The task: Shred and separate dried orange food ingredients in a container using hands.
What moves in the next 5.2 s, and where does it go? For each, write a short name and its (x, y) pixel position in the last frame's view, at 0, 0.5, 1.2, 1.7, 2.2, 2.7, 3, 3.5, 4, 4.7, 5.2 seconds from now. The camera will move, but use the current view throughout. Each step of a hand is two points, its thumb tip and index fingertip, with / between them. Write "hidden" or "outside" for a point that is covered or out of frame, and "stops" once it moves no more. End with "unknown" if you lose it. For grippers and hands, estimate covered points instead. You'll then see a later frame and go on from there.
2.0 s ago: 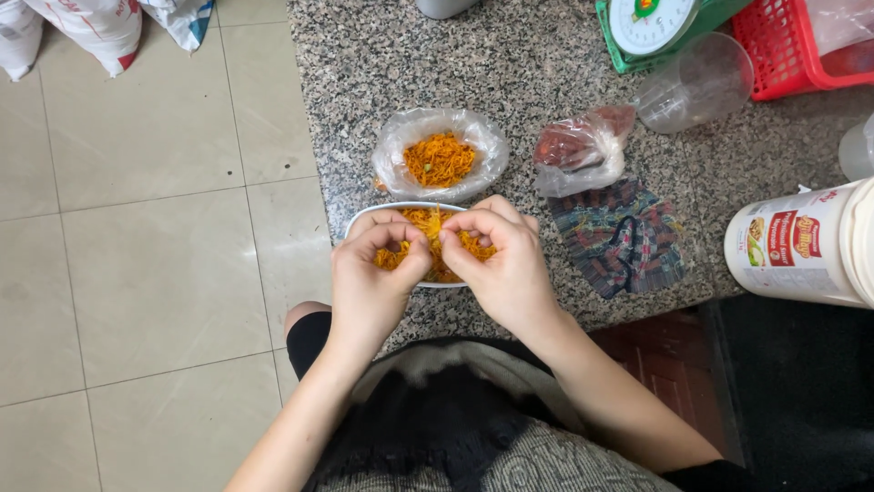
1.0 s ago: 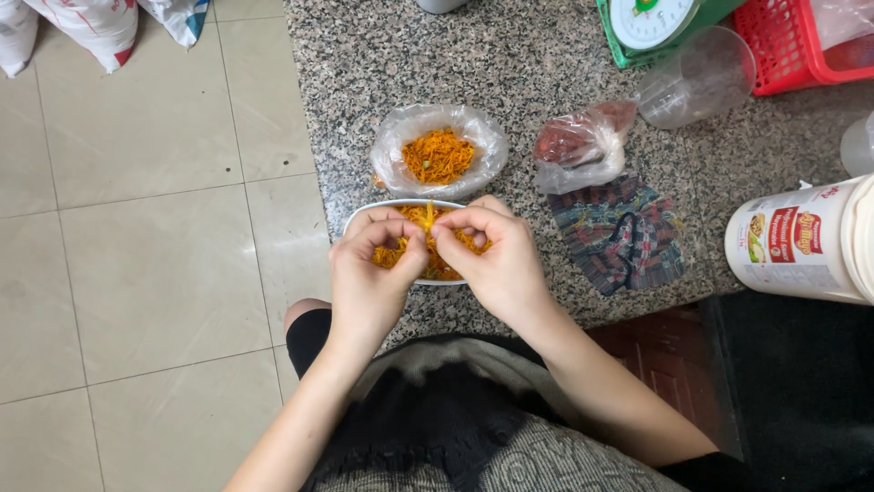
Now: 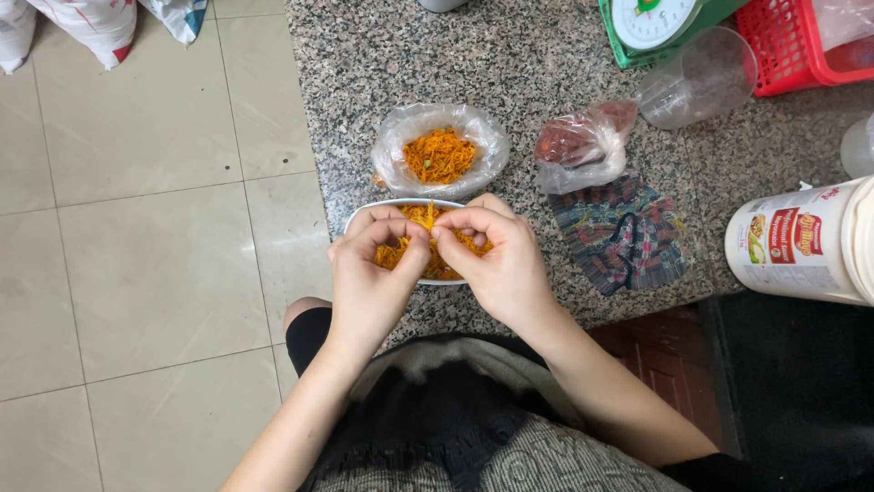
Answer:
orange dried food piece: (430, 223) (443, 216) (475, 225) hidden hidden hidden hidden hidden hidden hidden hidden
orange dried food piece: hidden hidden hidden hidden hidden hidden hidden hidden hidden (447, 169) (442, 217)
left hand: (423, 239)/(420, 237) (411, 238)/(409, 234) (407, 239)/(397, 234) (415, 241)/(398, 241) (407, 253)/(398, 240) (406, 256)/(396, 239) (405, 257)/(393, 240) (406, 256)/(393, 240) (410, 258)/(399, 242) (413, 244)/(410, 235) (432, 226)/(434, 220)
right hand: (440, 236)/(439, 226) (451, 233)/(452, 221) (486, 241)/(479, 226) (494, 230)/(488, 217) (504, 219)/(504, 205) (467, 171)/(464, 160) (435, 154)/(431, 148) (405, 147)/(414, 141) (401, 153)/(409, 146) (444, 176)/(443, 168) (454, 220)/(451, 212)

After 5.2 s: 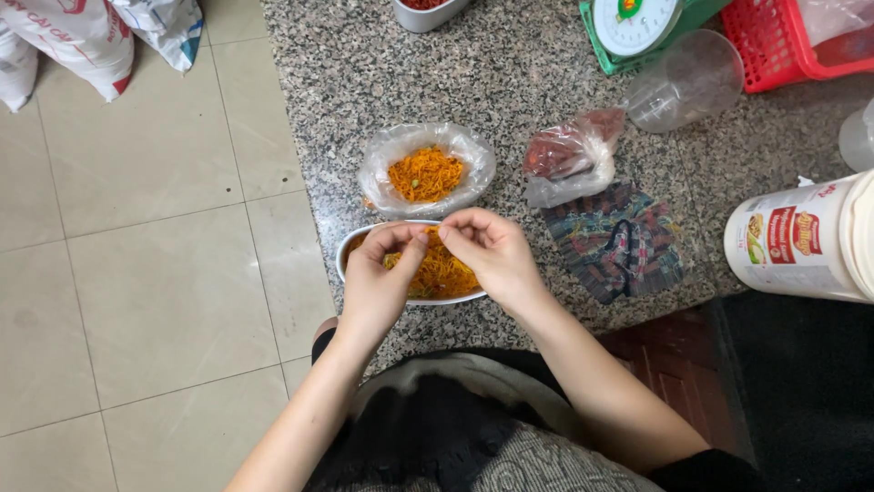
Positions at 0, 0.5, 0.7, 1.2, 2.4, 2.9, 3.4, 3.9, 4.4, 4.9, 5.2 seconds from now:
orange dried food piece: (433, 232) (438, 232) (424, 240) (406, 238) (431, 255) (458, 234) (450, 246) (438, 250) (448, 246) (472, 253) hidden
left hand: (423, 242)/(425, 236) (416, 245)/(419, 244) (398, 239)/(414, 239) (399, 237)/(405, 243) (420, 259)/(417, 252) (406, 252)/(402, 251) (419, 244)/(414, 238) (433, 261)/(422, 253) (422, 256)/(417, 252) (420, 263)/(413, 260) (399, 266)/(394, 257)
right hand: (445, 235)/(442, 227) (456, 234)/(451, 234) (442, 254)/(442, 252) (435, 269)/(442, 237) (440, 258)/(444, 251) (462, 240)/(455, 236) (455, 252)/(453, 244) (451, 257)/(453, 242) (456, 255)/(456, 246) (473, 257)/(484, 248) (463, 258)/(480, 260)

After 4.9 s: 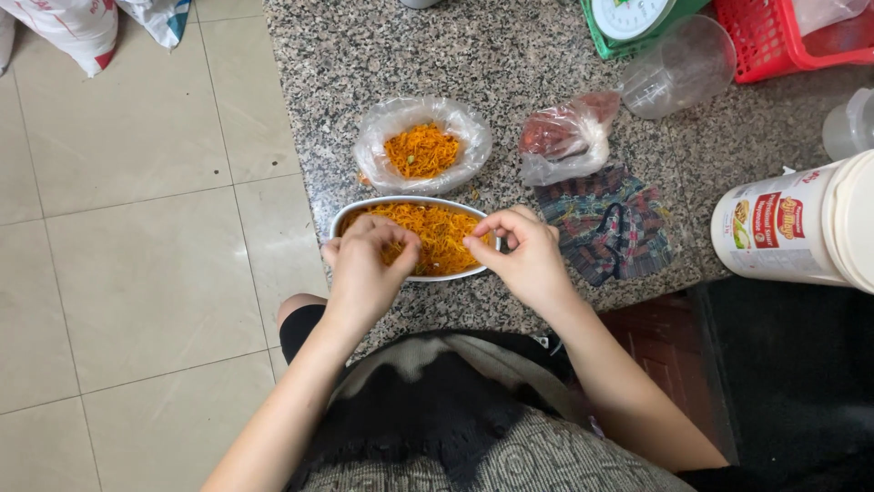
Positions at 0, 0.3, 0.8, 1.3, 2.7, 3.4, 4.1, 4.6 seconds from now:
orange dried food piece: hidden hidden hidden (389, 238) (429, 233) (450, 218) (455, 221) (448, 225)
left hand: (417, 248)/(409, 246) (395, 252)/(389, 243) (386, 243)/(379, 233) (396, 238)/(390, 233) (422, 245)/(411, 236) (408, 232)/(411, 234) (404, 234)/(395, 235) (409, 231)/(403, 225)
right hand: (469, 243)/(480, 234) (459, 245)/(476, 248) (460, 245)/(467, 237) (447, 249)/(451, 243) (438, 238)/(436, 232) (458, 221)/(453, 217) (461, 228)/(455, 222) (453, 233)/(448, 229)

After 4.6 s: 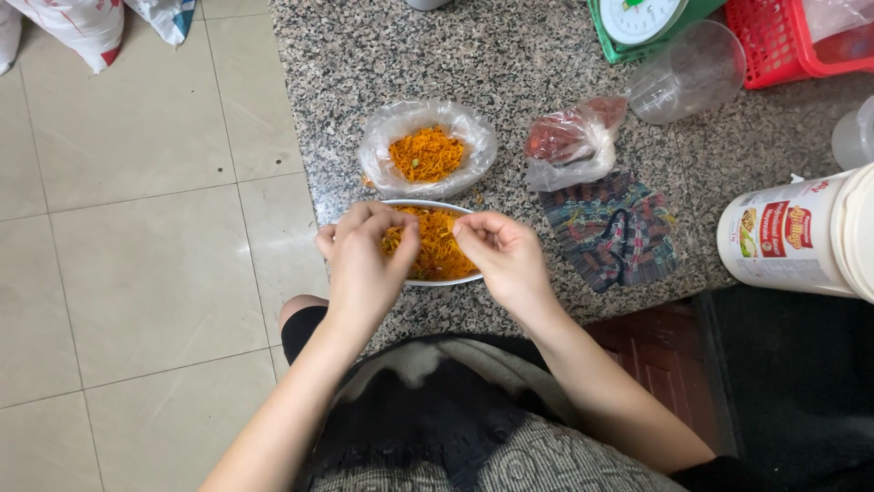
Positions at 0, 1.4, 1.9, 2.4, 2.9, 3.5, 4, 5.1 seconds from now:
orange dried food piece: (453, 225) (458, 221) (426, 245) (435, 251) (451, 232) hidden hidden hidden
left hand: (414, 231)/(408, 225) (425, 238)/(426, 240) (423, 252)/(414, 245) (422, 253)/(416, 249) (411, 249)/(404, 240) (396, 231)/(395, 224) (399, 231)/(393, 226) (419, 241)/(407, 232)
right hand: (458, 233)/(453, 229) (465, 227)/(462, 222) (437, 251)/(434, 245) (444, 255)/(444, 251) (456, 242)/(455, 232) (489, 211)/(491, 202) (471, 208)/(486, 201) (436, 237)/(433, 225)

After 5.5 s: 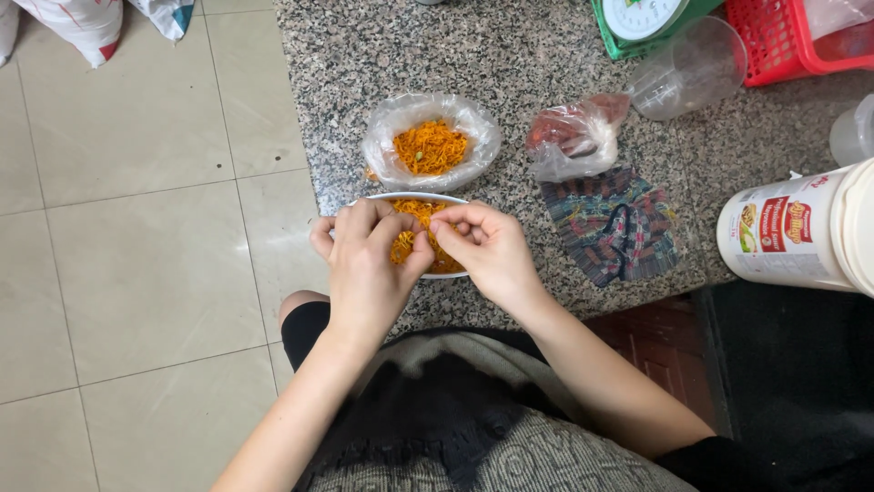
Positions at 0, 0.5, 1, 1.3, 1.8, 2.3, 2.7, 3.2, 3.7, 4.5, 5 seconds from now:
orange dried food piece: (427, 227) (432, 225) (436, 225) (454, 221) (429, 231) (438, 232) (440, 226) (427, 231) (434, 233) (429, 229) (437, 224)
right hand: (439, 232)/(434, 222) (441, 229)/(436, 223) (447, 230)/(445, 221) (456, 226)/(456, 221) (439, 237)/(430, 229) (450, 231)/(443, 226) (457, 227)/(462, 223) (436, 241)/(435, 230) (442, 234)/(439, 230) (438, 236)/(435, 229) (456, 229)/(455, 224)

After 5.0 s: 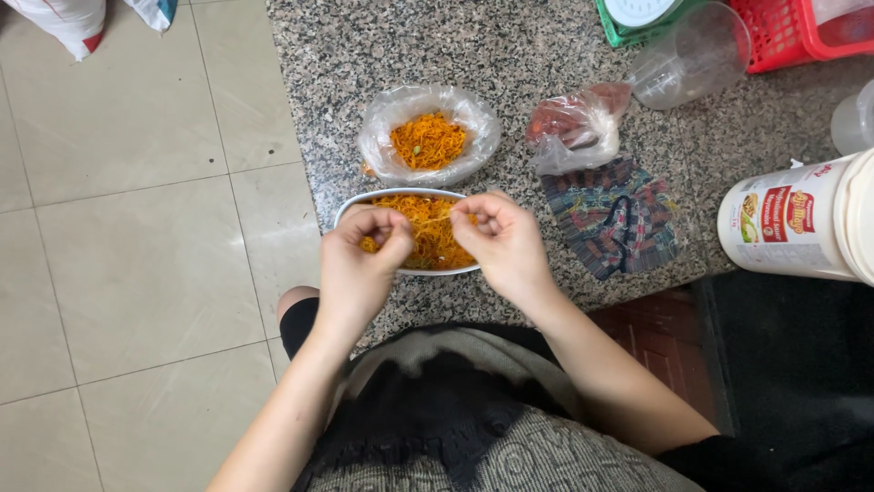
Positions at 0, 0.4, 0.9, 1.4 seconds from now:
left hand: (404, 228)/(406, 228) (387, 236)/(379, 237) (385, 245)/(371, 248) (391, 208)/(373, 178)
right hand: (454, 222)/(453, 218) (464, 232)/(463, 219) (462, 235)/(467, 226) (467, 194)/(484, 173)

